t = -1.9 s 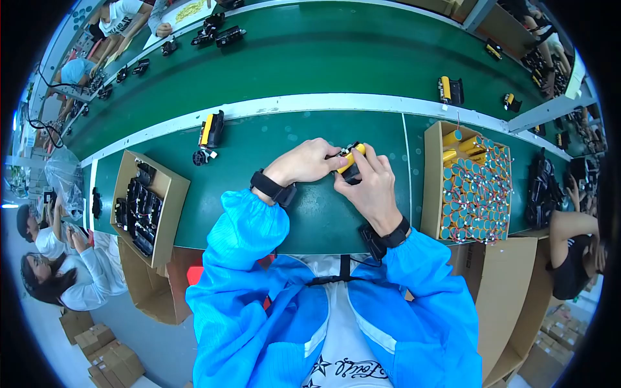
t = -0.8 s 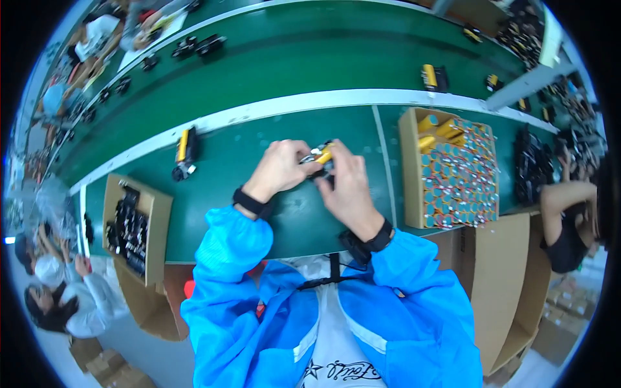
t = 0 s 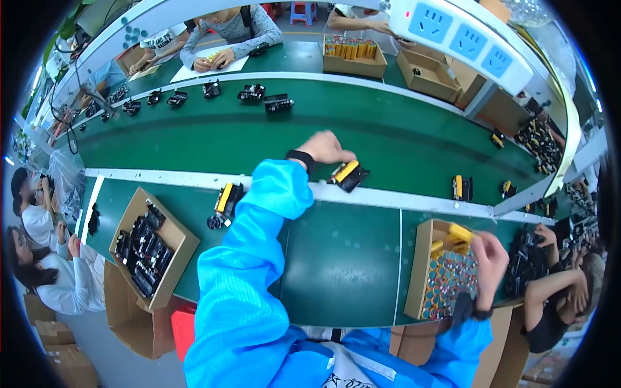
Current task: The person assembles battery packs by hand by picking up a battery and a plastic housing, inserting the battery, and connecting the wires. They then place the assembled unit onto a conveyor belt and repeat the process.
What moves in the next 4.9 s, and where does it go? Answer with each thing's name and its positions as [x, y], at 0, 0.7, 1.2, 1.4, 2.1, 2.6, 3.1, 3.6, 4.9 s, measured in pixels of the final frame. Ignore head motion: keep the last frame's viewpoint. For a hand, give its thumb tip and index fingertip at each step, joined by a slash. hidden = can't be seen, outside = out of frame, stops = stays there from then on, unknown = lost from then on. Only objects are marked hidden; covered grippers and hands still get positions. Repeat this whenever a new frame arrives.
black plastic housing: [353, 178] [372, 185] stops
yellow battery: [346, 171] [366, 180] stops
black plastic housing: [278, 103] [334, 195] [326, 252] [330, 253] [325, 254] [322, 252] [321, 254] [328, 255] [317, 253]
yellow battery: [461, 233] [383, 285] [373, 301] [369, 297] [333, 282] [331, 280] [335, 278] [354, 250] [319, 253]
left hand: [346, 160]/[336, 153] [313, 190]/[323, 190] [310, 250]/[294, 231] [317, 255]/[305, 232] [321, 259]/[317, 233] [322, 258]/[318, 234] [324, 260]/[318, 243] [330, 258]/[317, 241] [308, 264]/[316, 246]
right hand: [478, 240]/[478, 237] [393, 258]/[380, 261] [349, 258]/[338, 262] [342, 257]/[335, 258] [329, 251]/[327, 246] [328, 248]/[327, 243] [329, 250]/[328, 243] [363, 250]/[361, 239] [322, 258]/[331, 235]

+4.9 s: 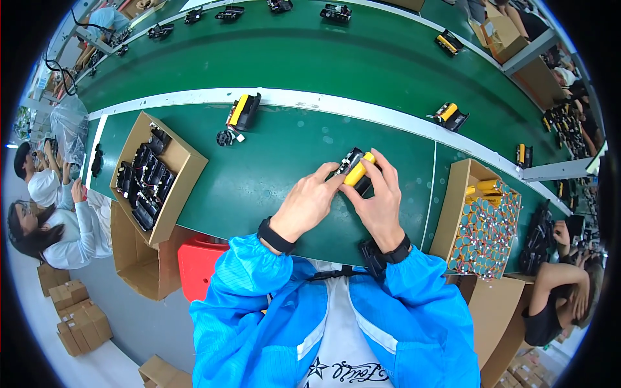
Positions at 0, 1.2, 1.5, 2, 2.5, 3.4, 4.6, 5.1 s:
black plastic housing: [355, 171] [391, 172] [401, 160] [392, 82] [402, 79] stops
yellow battery: [360, 169] [395, 170] [396, 151] [386, 70] [394, 73] stops
black plastic housing: [230, 15] [230, 15] [230, 15] [230, 15] [230, 15] [350, 133] [338, 168] [335, 156]
yellow battery: hidden hidden hidden hidden hidden [411, 272] [354, 219] [350, 206]
left hand: [332, 190]/[343, 170] [342, 172]/[331, 163] [349, 162]/[334, 147] [357, 79]/[342, 74] [292, 41]/[277, 36] [349, 105]/[315, 121] [337, 178]/[324, 163] [334, 176]/[324, 164]
right hand: [349, 185]/[363, 159] [347, 195]/[367, 162] [472, 215]/[475, 201] [469, 211]/[472, 204] [475, 208]/[481, 206] [418, 243]/[407, 240] [360, 180]/[351, 185] [341, 169]/[338, 167]

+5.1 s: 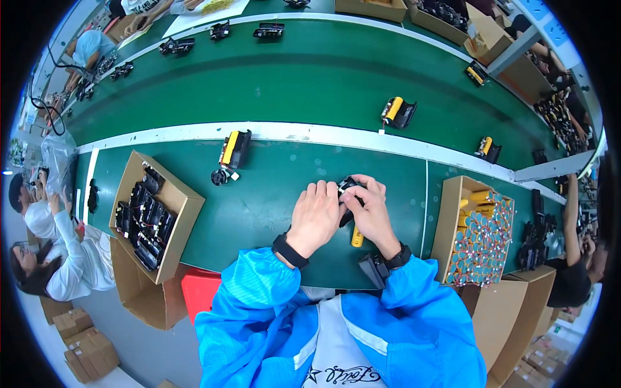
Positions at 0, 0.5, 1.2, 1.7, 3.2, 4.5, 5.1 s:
black plastic housing: [348, 197] [351, 189] [345, 185] [349, 185] [358, 178] [349, 176] [344, 181]
yellow battery: [358, 234] [370, 230] [373, 203] [390, 183] [378, 183] [351, 175] [343, 174]
left hand: [341, 206]/[330, 195] [338, 201]/[331, 193] [333, 195]/[320, 191] [336, 192]/[320, 186] [316, 196]/[324, 187] [316, 200]/[321, 188] [331, 186]/[316, 179]
right hand: [346, 198]/[344, 197] [344, 194]/[341, 192] [348, 203]/[354, 188] [367, 192]/[367, 177] [327, 197]/[339, 179] [333, 201]/[338, 165] [347, 228]/[352, 191]

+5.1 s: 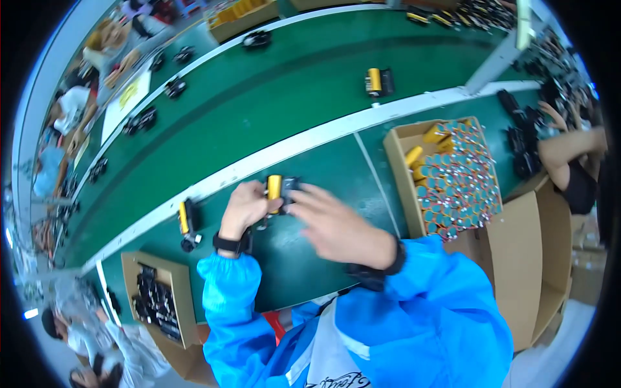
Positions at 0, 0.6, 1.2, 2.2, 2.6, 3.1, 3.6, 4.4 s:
black plastic housing: [282, 194] [276, 195] [287, 199] [262, 94] stops
yellow battery: [275, 191] [273, 190] [278, 194] [253, 94] stops
black plastic housing: [176, 87] [176, 87] [176, 87] [176, 87] [209, 101] [242, 116] [274, 200] [274, 200]
yellow battery: hidden hidden hidden hidden [421, 143] [423, 157] [381, 200] [307, 266]
left hand: [285, 199]/[273, 197] [288, 200]/[277, 199] [287, 203]/[269, 195] [254, 70]/[242, 70] [216, 66]/[206, 69] [253, 136]/[232, 100] [311, 251]/[308, 230] [283, 235]/[277, 214]
right hand: [305, 234]/[289, 202] [286, 207]/[281, 177] [389, 230]/[385, 201] [414, 175]/[410, 158] [421, 151]/[417, 133] [414, 131]/[401, 140] [331, 263]/[325, 274] [298, 236]/[293, 243]

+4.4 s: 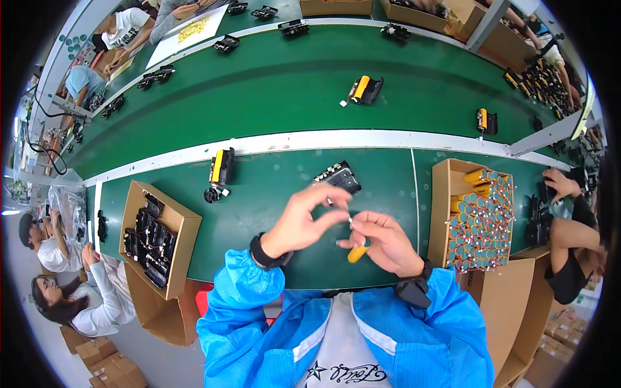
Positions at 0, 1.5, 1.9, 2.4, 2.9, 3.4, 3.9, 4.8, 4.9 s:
black plastic housing: [339, 181] [338, 178] [331, 171] [328, 172] [320, 172] [328, 175] [323, 168] [321, 175] [321, 176]
yellow battery: [358, 252] [354, 208] [346, 199] [349, 177] [329, 172] [329, 169] [325, 161] [321, 169] [320, 170]
left hand: [343, 216]/[346, 195] [331, 189]/[322, 177] [326, 185]/[312, 174] [324, 185]/[309, 173] [306, 194]/[307, 174] [307, 200]/[308, 183] [319, 183]/[310, 168] [324, 184]/[307, 158] [323, 183]/[307, 158]
right hand: [359, 222]/[351, 227] [334, 176]/[334, 170] [350, 207]/[350, 192] [341, 190]/[340, 173] [318, 188]/[315, 171] [325, 183]/[328, 160] [323, 184]/[325, 148] [320, 190]/[324, 154] [321, 190]/[322, 154]

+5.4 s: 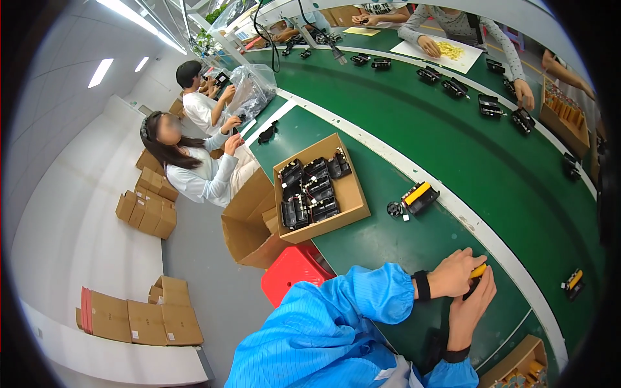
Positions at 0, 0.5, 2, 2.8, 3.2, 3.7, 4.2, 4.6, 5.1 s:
black plastic housing: [475, 277] [462, 267] [528, 220] stops
yellow battery: [478, 271] [472, 260] [525, 212] stops
black plastic housing: hidden hidden [492, 110] [496, 164] [454, 257] [455, 265] stops
yellow battery: hidden hidden outside [514, 376] [434, 331] [442, 301] [442, 295] [441, 295] [446, 288]
left hand: [472, 285]/[482, 258] [463, 270]/[465, 257] [533, 164]/[532, 161] [478, 168]/[493, 163] [441, 252]/[457, 249] [445, 271]/[458, 242] stops
right hand: [465, 289]/[489, 267] [449, 286]/[474, 265] unknown

